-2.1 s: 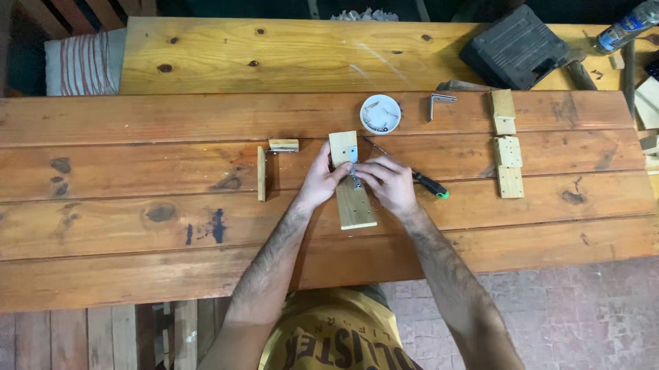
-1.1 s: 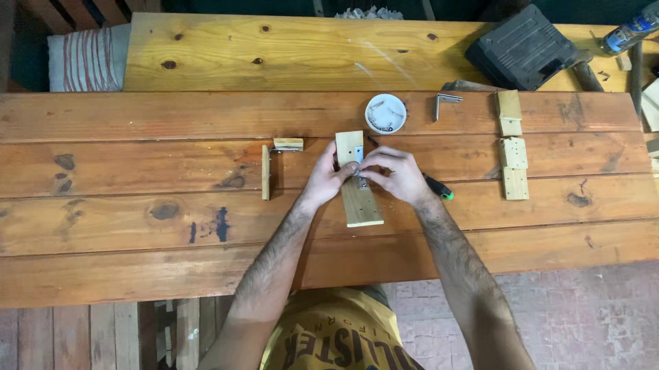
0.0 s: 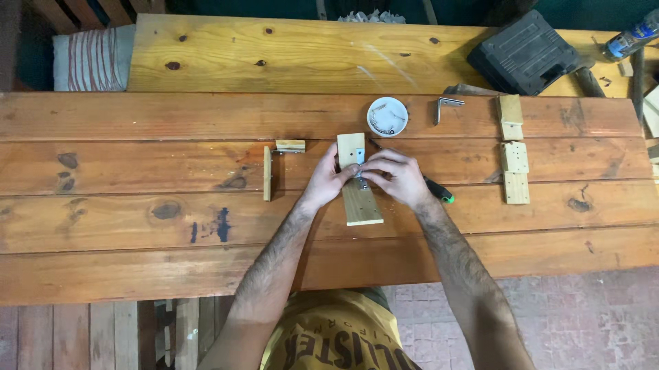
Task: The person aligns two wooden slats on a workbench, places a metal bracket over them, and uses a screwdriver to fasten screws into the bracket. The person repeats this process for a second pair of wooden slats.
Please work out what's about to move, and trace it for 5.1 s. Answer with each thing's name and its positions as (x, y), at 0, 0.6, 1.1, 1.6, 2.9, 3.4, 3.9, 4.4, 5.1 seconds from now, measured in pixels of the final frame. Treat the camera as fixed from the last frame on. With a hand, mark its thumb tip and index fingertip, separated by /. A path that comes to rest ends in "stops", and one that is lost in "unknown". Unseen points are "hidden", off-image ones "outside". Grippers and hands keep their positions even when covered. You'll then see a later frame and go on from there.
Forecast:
right hand: (360, 175)/(360, 169) (358, 176)/(358, 170) (360, 176)/(360, 172) (360, 175)/(358, 169) (362, 175)/(361, 170) (361, 174)/(361, 171) (361, 173)/(362, 171) (360, 173)/(362, 171) (399, 132)/(399, 127)

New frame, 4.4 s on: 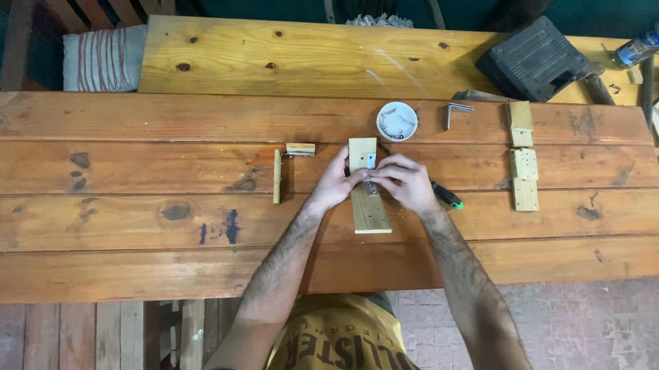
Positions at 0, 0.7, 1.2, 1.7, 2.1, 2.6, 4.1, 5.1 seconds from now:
small metal screw: hidden hidden hidden (382, 155) (370, 160) (369, 160) (371, 160) (358, 154)
left hand: (369, 172)/(366, 147) (370, 171)/(366, 147) (368, 170)/(364, 146) (370, 166)/(365, 148) (372, 169)/(367, 149) (372, 170)/(370, 157) (372, 173)/(370, 163) (350, 158)/(348, 157)
right hand: (370, 178)/(371, 176) (408, 137)/(408, 132) (401, 133)/(403, 128) (376, 157)/(382, 149) (370, 157)/(369, 159) (369, 161)/(371, 157) (369, 165)/(372, 157) (438, 195)/(445, 189)

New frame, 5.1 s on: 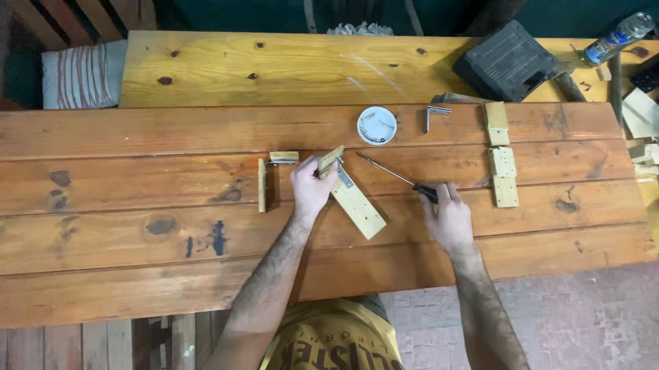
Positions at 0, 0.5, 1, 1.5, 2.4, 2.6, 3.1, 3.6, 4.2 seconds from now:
screwdriver with black and green handle: (416, 187) (403, 201) (397, 202) stops
right hand: (421, 197)/(428, 190) (406, 202)/(407, 197) (404, 201)/(404, 191) (403, 199)/(405, 198) (406, 198)/(408, 205) (392, 205)/(405, 197) (398, 195)/(403, 195) (395, 197)/(400, 190) (399, 196)/(404, 197)

